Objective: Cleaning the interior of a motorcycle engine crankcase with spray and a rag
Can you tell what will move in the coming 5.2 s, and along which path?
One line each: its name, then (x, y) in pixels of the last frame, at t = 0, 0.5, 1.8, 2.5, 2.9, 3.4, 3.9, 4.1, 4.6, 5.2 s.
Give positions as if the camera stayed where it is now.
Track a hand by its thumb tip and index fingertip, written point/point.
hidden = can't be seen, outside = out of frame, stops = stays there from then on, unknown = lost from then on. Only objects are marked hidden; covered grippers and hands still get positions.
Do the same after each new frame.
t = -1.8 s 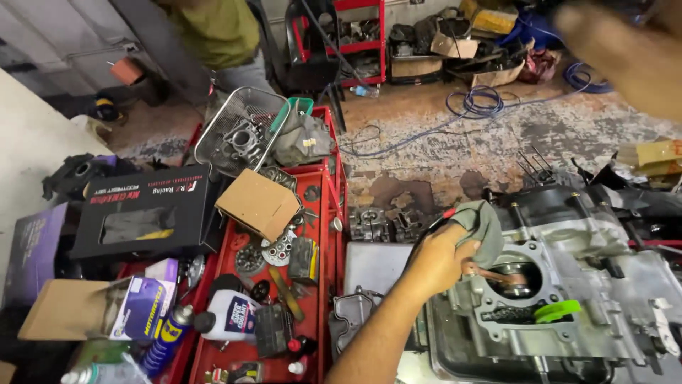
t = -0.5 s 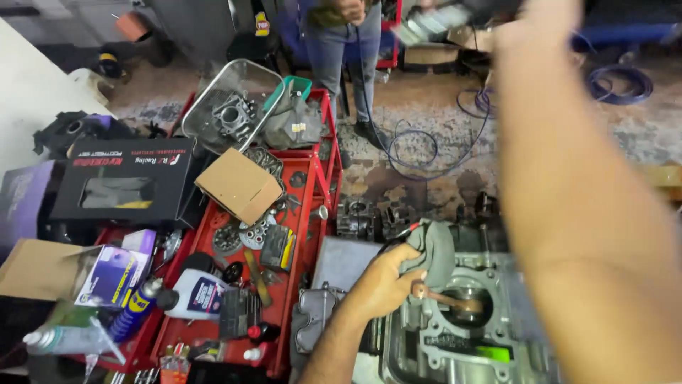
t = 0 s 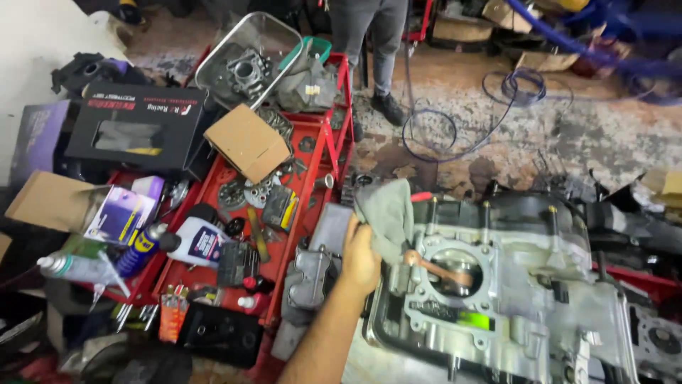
grey rag: (388, 217) (396, 227) (437, 219) (445, 220) (445, 218) (442, 218) (503, 227) (504, 230) (507, 230) (500, 229)
green air blow gun: hidden (652, 176) (512, 199) (486, 193) (481, 188) (476, 187) (592, 197) (594, 199) (597, 195) (581, 184)
copper connecting rod: (435, 269) (435, 269) (438, 266) (446, 267) (446, 266) (442, 264) (481, 270) (484, 270) stops
left hand: (375, 227)/(374, 209) (400, 244)/(376, 208) (416, 248)/(427, 225) (427, 250)/(429, 243) (425, 249)/(426, 241) (422, 247)/(424, 241) (475, 248)/(480, 239) (477, 249)/(479, 241) (485, 252)/(490, 247) (491, 251)/(488, 248)

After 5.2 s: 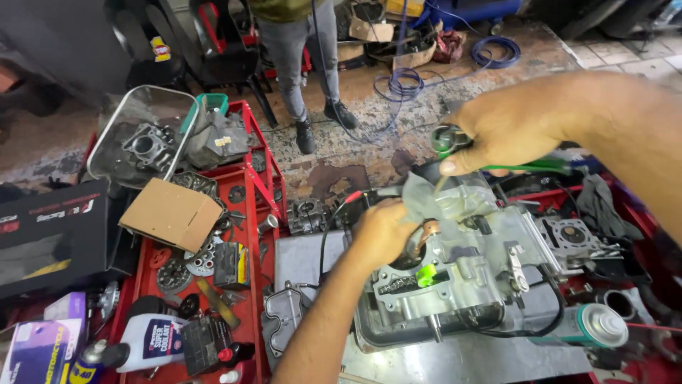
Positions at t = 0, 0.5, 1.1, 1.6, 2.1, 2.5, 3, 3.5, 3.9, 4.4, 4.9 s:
grey rag: (420, 199) (423, 203) (417, 202) (420, 205) (422, 232) (422, 230) (406, 236) (366, 261) (367, 255) (364, 256) (352, 298)
green air blow gun: (449, 142) (459, 144) (439, 155) (454, 161) (500, 198) (475, 202) (480, 200) (415, 221) (393, 233) (390, 230) (425, 255)
copper connecting rod: (425, 236) (429, 237) (427, 239) (426, 244) hidden hidden hidden hidden hidden hidden (404, 287)
left hand: (421, 220)/(419, 218) (411, 230)/(409, 227) (409, 228)/(413, 222) (414, 227)/(418, 219) (412, 271)/(410, 268) (412, 263)/(413, 262) (393, 259)/(388, 252) (384, 288)/(383, 278) (384, 285)/(379, 284) (386, 282)/(381, 279) (365, 311)/(365, 299)
right hand: (442, 177)/(493, 163) (453, 176)/(493, 159) (435, 187)/(478, 169) (447, 195)/(493, 179) (493, 237)/(502, 207) (479, 236)/(502, 223) (481, 237)/(536, 218) (411, 261)/(418, 216) (398, 266)/(423, 254) (391, 265)/(440, 251) (422, 297)/(434, 250)

